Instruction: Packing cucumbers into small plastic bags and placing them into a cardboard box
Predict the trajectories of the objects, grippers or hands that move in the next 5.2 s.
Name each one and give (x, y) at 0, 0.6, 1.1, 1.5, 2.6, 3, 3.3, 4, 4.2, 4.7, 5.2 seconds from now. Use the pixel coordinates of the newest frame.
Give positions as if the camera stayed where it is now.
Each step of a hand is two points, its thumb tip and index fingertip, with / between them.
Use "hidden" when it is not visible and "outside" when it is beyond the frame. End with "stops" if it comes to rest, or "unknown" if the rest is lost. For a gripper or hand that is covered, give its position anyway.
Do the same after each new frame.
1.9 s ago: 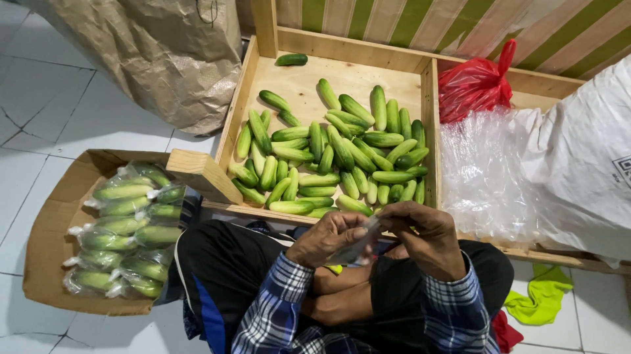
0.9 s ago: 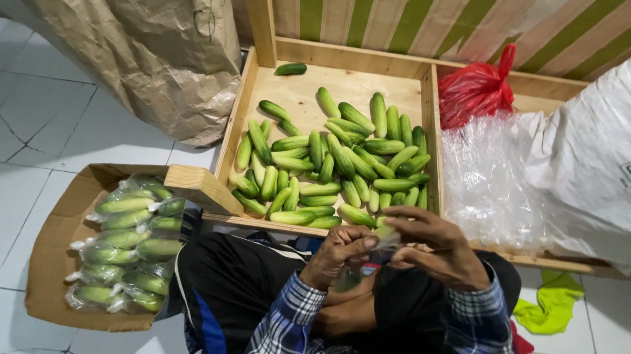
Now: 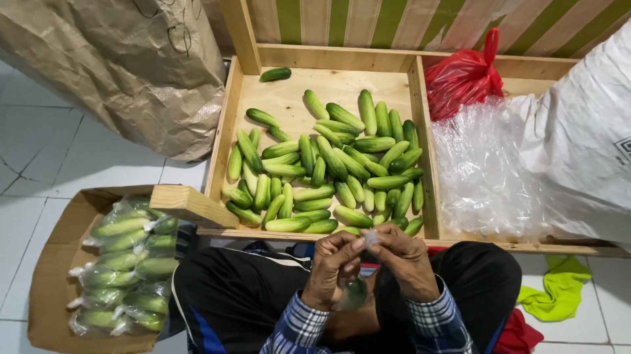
cucumber in a small clear plastic bag: (355, 280) (358, 282) (351, 247) (336, 201) (333, 224) (329, 225) (333, 221) (337, 226) (330, 228) (321, 233) (329, 238)
left hand: (361, 241)/(358, 249) (368, 251)/(371, 253) (367, 230)/(372, 232) (334, 204)/(333, 189) (336, 250)/(345, 246) (332, 245)/(335, 250) (334, 241)/(330, 248) (326, 219)/(330, 216) (322, 225)/(324, 220) (316, 230)/(317, 225) (322, 234)/(327, 230)
right hand: (370, 249)/(365, 232) (378, 249)/(379, 242) (368, 229)/(369, 226) (346, 204)/(349, 196) (346, 275)/(344, 271) (345, 269)/(343, 266) (344, 263)/(340, 260) (340, 217)/(335, 214) (334, 223)/(329, 217) (329, 239)/(328, 237) (339, 239)/(331, 235)

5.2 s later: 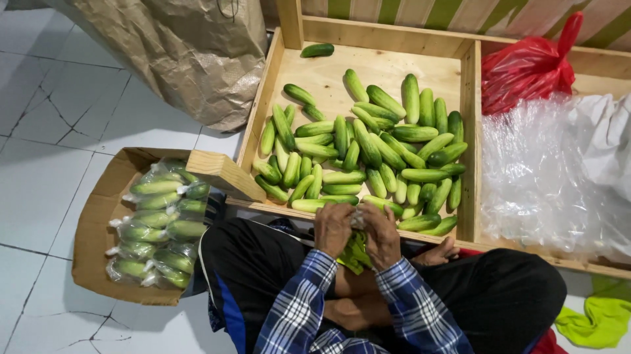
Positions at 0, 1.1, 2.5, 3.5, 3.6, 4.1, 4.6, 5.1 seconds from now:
cucumber in a small clear plastic bag: (356, 220) (343, 223) (346, 221) (351, 210) stops
left hand: (348, 216)/(354, 213) (338, 217)/(338, 218) (343, 224)/(338, 222) (339, 228)/(339, 223) (339, 226)/(335, 224) (348, 222)/(346, 217) (348, 225)/(348, 220) (343, 224)/(343, 225)
right hand: (366, 222)/(359, 218) (344, 213)/(338, 208) (346, 226)/(343, 219) (346, 228)/(346, 225) (345, 228)/(347, 225) (352, 226)/(352, 222) (352, 223)/(352, 218) (347, 222)/(346, 217)

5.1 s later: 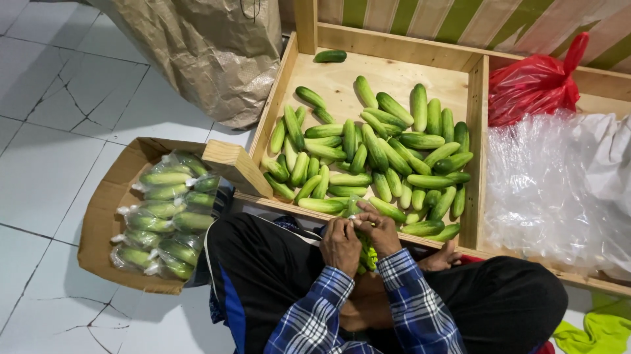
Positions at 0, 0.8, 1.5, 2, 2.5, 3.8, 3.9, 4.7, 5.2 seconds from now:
cucumber in a small clear plastic bag: (355, 209) (355, 213) (354, 208) (339, 213) (226, 233) (198, 222) stops
left hand: (349, 224)/(350, 225) (341, 221)/(342, 221) (342, 223)/(342, 225) (324, 221)/(320, 225) (178, 250)/(181, 248) (180, 229)/(178, 229) (178, 228)/(179, 228) (165, 232)/(168, 231) (163, 239)/(154, 230)
right hand: (353, 222)/(353, 217) (345, 220)/(342, 206) (345, 223)/(343, 217) (347, 223)/(343, 199) (244, 236)/(252, 208) (196, 241)/(204, 233) (201, 245)/(208, 238) (201, 247)/(208, 243) (186, 240)/(200, 238)

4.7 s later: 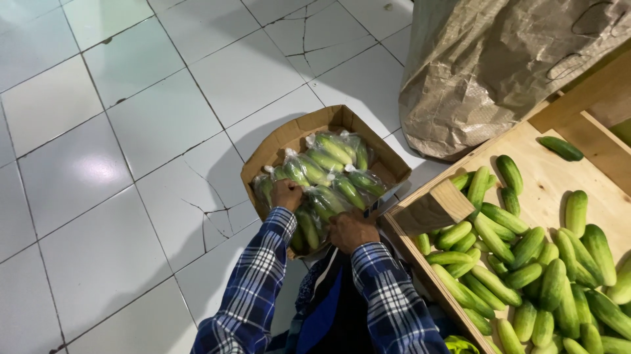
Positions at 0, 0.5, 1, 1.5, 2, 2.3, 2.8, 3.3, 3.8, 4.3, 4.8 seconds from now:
light green cucumber: hidden hidden hidden hidden hidden hidden hidden (502, 324) (546, 353) outside outside
neon yellow-green wiping cloth: (459, 345) (459, 345) (459, 345) (459, 345) (459, 345) (459, 345) (459, 345) (453, 352) outside outside outside
left hand: (298, 187)/(300, 187) (294, 191)/(294, 179) (375, 233)/(377, 231) (445, 253)/(454, 241) (439, 256)/(450, 234) (435, 257)/(452, 235) (467, 293)/(491, 284) (501, 336)/(495, 315) (545, 349)/(547, 331) outside outside
right hand: (329, 231)/(332, 230) (323, 216)/(330, 221) (349, 237)/(354, 224) (440, 267)/(452, 249) (448, 238)/(444, 222) (447, 240)/(448, 234) (475, 295)/(483, 285) (445, 345)/outside outside outside outside

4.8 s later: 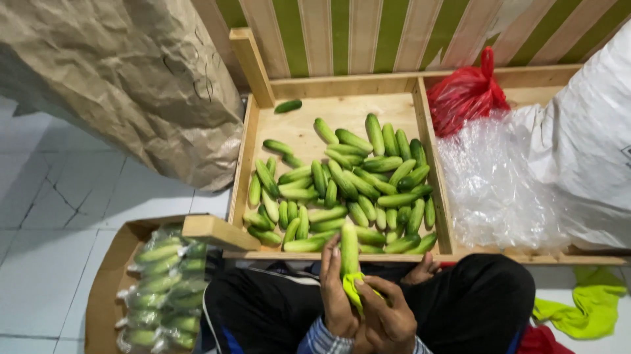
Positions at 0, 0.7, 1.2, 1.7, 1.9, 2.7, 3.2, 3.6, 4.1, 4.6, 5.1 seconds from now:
light green cucumber: (349, 251) (362, 264) (365, 262) (371, 261) (366, 257) (363, 251) (353, 253) (344, 248) (377, 232) (424, 199) (428, 182)
neon yellow-green wiping cloth: (355, 289) (371, 252) (374, 250) (379, 246) (369, 250) (359, 267) (372, 251) (354, 278) (365, 281) stops
left hand: (335, 250)/(342, 235) (356, 249)/(360, 238) (359, 246)/(363, 236) (357, 243)/(366, 236) (350, 238)/(362, 227) (351, 237)/(359, 238) (343, 237)/(351, 235) (333, 233)/(341, 232) (372, 218)/(369, 212) (440, 184)/(432, 191) (447, 173)/(434, 178)
right hand: (371, 313)/(361, 286) (385, 252)/(381, 238) (389, 249)/(385, 235) (396, 246)/(391, 232) (388, 255)/(380, 242) (373, 274)/(369, 260) (377, 250)/(377, 238) (359, 279)/(351, 266) (411, 224)/(412, 219) (446, 184)/(457, 176) (457, 180)/(457, 177)

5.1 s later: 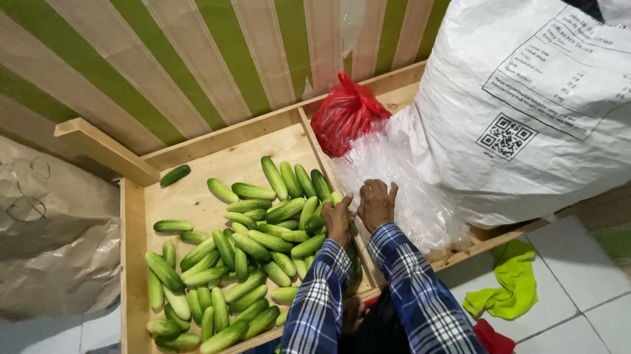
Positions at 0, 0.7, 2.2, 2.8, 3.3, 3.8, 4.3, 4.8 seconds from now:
light green cucumber: (338, 208) (316, 216) (223, 329) (274, 319) (268, 304) (268, 310) (267, 317) (250, 324)
small clear plastic bag: (363, 205) (342, 212) (231, 289) (210, 316) (231, 320) (227, 317) (231, 324) (238, 337)
left hand: (351, 195)/(343, 202) (331, 206)/(324, 206) (223, 317)/(228, 305) (209, 333)/(206, 317) outside/(227, 338) (199, 348)/(201, 329) (212, 321)/(206, 307) (225, 312)/(232, 300)
right hand: (363, 197)/(362, 195) (352, 199)/(351, 195) (238, 352)/(228, 333) (284, 331)/(273, 315) (251, 327)/(259, 318) (257, 331)/(264, 321) (273, 338)/(272, 316) (265, 337)/(241, 316)

